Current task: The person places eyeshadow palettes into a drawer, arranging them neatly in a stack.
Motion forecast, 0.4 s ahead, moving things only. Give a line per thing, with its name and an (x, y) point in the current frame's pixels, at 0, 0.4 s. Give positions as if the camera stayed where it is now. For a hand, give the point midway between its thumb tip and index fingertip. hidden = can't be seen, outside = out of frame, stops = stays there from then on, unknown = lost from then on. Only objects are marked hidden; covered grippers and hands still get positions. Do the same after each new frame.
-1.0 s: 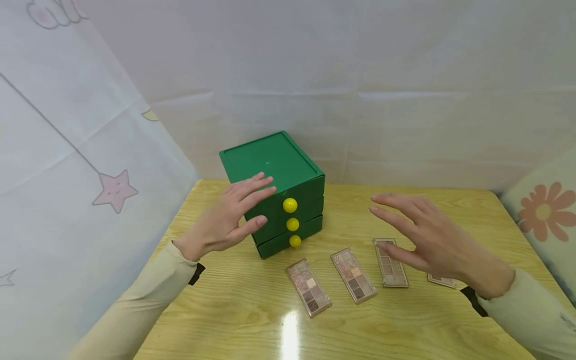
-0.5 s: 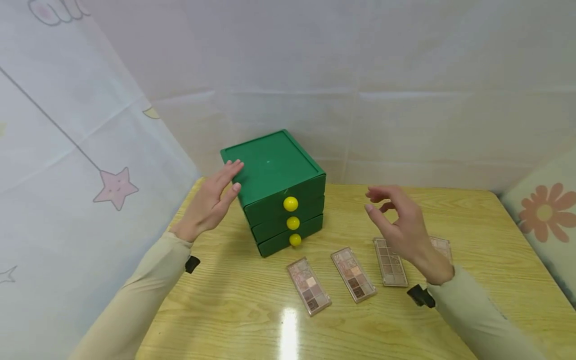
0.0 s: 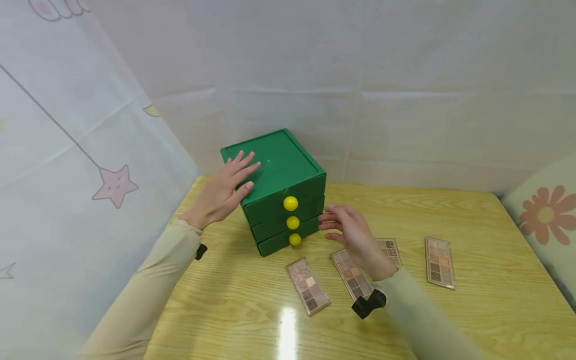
right hand: (320, 209) (297, 210)

